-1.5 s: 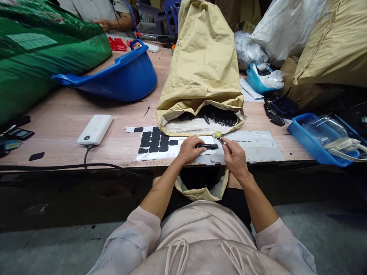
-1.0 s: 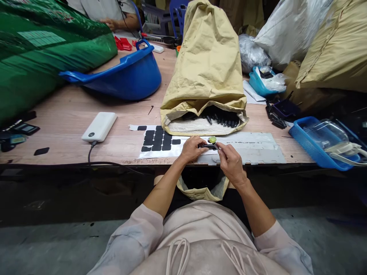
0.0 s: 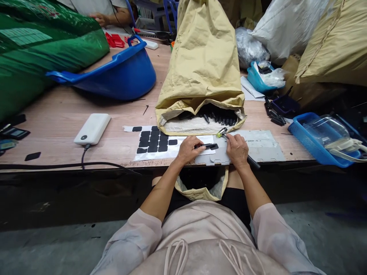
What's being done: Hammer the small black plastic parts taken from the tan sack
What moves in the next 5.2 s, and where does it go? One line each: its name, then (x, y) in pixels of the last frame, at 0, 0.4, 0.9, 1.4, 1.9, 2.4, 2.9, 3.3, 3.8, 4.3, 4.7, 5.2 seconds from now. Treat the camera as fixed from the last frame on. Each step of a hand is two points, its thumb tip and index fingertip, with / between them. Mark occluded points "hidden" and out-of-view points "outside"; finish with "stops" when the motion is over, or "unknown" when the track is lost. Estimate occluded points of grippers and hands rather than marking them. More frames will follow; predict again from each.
small hammer with yellow-green tip and black handle: (226, 136) (226, 136) (225, 136) (225, 136) (226, 136) (227, 136) (217, 146) (212, 147) (226, 135) stops
small black plastic part: (206, 118) (206, 118) (206, 118) (206, 119) (208, 141) (208, 142) (206, 142) (208, 142) (208, 142) (208, 142) (207, 177) hidden
left hand: (203, 147)/(203, 147) (205, 148)/(204, 151) (205, 182)/(206, 181) (203, 119)/(208, 119) (208, 144)/(209, 141) (207, 145)/(206, 143) (208, 145)/(208, 143) (207, 145)/(205, 145) (205, 145)/(206, 143) (205, 144)/(206, 144) (202, 180)/(205, 178) (189, 122)/(189, 118)
right hand: (229, 140)/(226, 135) (229, 140)/(227, 135) (228, 140)/(226, 135) (229, 140)/(226, 136) (228, 140)/(226, 135) (230, 140)/(227, 135) (221, 148)/(216, 142) (215, 150)/(210, 144) (229, 139)/(226, 134) stops

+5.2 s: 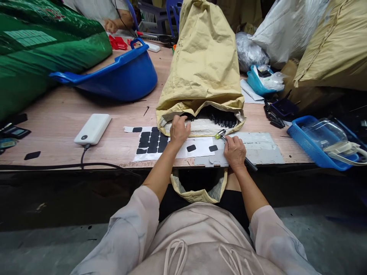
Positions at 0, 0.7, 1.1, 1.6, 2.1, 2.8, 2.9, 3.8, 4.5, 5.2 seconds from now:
small hammer with yellow-green tip and black handle: (224, 138) (224, 139) (227, 138) (217, 149) (214, 147) (224, 138) stops
left hand: (189, 124)/(189, 120) (204, 148)/(205, 146) (204, 147)/(205, 145) (205, 146)/(206, 145) (205, 147)/(205, 145) (203, 145)/(204, 144) (203, 144)/(204, 144) (200, 186)/(202, 186) (193, 120)/(192, 120) (206, 147)/(206, 146)
right hand: (227, 142)/(225, 137) (226, 142)/(225, 137) (229, 141)/(226, 136) (220, 151)/(215, 145) (216, 149)/(211, 144) (227, 142)/(224, 136) stops

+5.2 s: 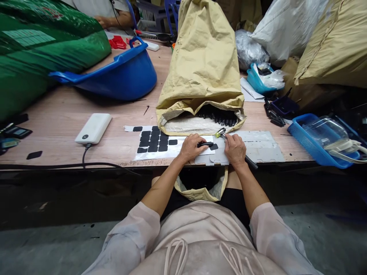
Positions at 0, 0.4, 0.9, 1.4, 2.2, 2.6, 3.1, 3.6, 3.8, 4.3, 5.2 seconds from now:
small hammer with yellow-green tip and black handle: (224, 137) (221, 142) (219, 144) (221, 138) (223, 137) (222, 138) (222, 138) (222, 138) (222, 138) (223, 138) (217, 144)
small black plastic part: (205, 144) (205, 143) (206, 143) (205, 144) (205, 145) (211, 170) hidden hidden hidden hidden hidden
small black plastic part: hidden hidden hidden hidden hidden hidden hidden (188, 116) (194, 128) (204, 144) (205, 143)
left hand: (207, 146)/(206, 144) (206, 145)/(207, 143) (206, 145)/(207, 143) (205, 146)/(207, 143) (205, 147)/(205, 144) (212, 172)/(212, 169) (206, 158)/(207, 157) (188, 119)/(188, 117) (197, 130)/(196, 129) (205, 146)/(206, 143) (207, 146)/(207, 143)
right hand: (227, 140)/(225, 135) (223, 146)/(219, 140) (221, 148)/(215, 141) (223, 141)/(220, 136) (225, 141)/(222, 136) (225, 142)/(223, 136) (225, 141)/(223, 136) (225, 142)/(223, 137) (225, 142)/(223, 137) (226, 141)/(223, 136) (218, 148)/(213, 141)

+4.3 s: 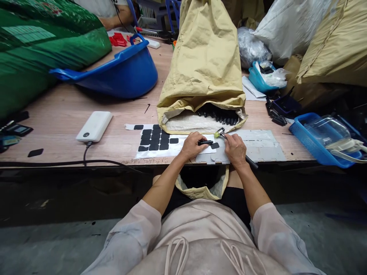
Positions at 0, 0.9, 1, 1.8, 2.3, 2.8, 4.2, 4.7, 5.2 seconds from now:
small hammer with yellow-green tip and black handle: (224, 137) (218, 142) (215, 144) (223, 137) (223, 138) (222, 138) (222, 138) (221, 141) (212, 144)
small black plastic part: (205, 142) (206, 141) (205, 141) (206, 143) (208, 151) hidden hidden hidden hidden
left hand: (206, 144)/(206, 142) (207, 145)/(207, 142) (207, 145)/(207, 142) (205, 147)/(207, 142) (210, 153)/(210, 151) (202, 183)/(204, 182) (206, 144)/(205, 142) stops
right hand: (227, 140)/(224, 135) (219, 147)/(214, 140) (216, 147)/(211, 140) (225, 142)/(223, 136) (225, 142)/(223, 136) (225, 142)/(223, 136) (226, 141)/(223, 136) (221, 145)/(217, 138) (215, 147)/(211, 141)

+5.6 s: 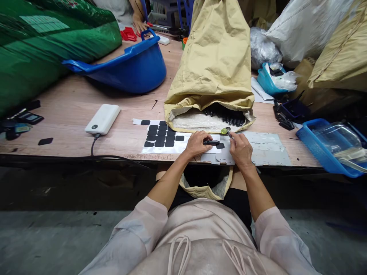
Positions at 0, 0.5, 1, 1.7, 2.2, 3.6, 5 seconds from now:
small hammer with yellow-green tip and black handle: (229, 134) (228, 137) (228, 137) (228, 138) (227, 138) (222, 143) (229, 136)
small black plastic part: (211, 142) (211, 143) (212, 178) hidden hidden hidden hidden
small black plastic part: hidden hidden hidden (211, 115) (213, 124) (211, 140) (214, 179)
left hand: (210, 146)/(212, 141) (210, 145)/(211, 142) (212, 179)/(212, 176) (215, 118)/(210, 117) (212, 128)/(210, 127) (212, 144)/(211, 141) (210, 180)/(212, 178)
right hand: (232, 139)/(229, 133) (231, 141)/(229, 135) (231, 141)/(228, 136) (230, 141)/(228, 136) (230, 141)/(228, 136) (223, 147)/(219, 139) (231, 141)/(230, 137)

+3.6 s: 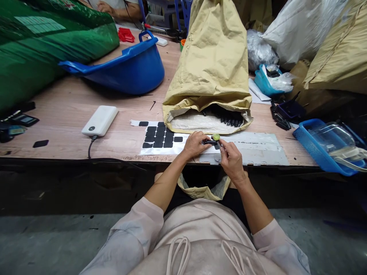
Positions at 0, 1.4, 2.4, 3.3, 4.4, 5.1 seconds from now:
small hammer with yellow-green tip and black handle: (220, 144) (228, 137) (227, 137) (233, 137) (221, 140) (225, 137)
small black plastic part: (210, 141) (213, 180) hidden hidden hidden hidden
left hand: (210, 145)/(210, 142) (209, 181)/(211, 178) (204, 113)/(201, 110) (211, 144)/(211, 142) (210, 145)/(211, 138) (210, 143)/(211, 143)
right hand: (222, 148)/(217, 139) (230, 141)/(229, 138) (229, 141)/(228, 139) (234, 141)/(231, 137) (223, 143)/(219, 137) (227, 141)/(226, 136)

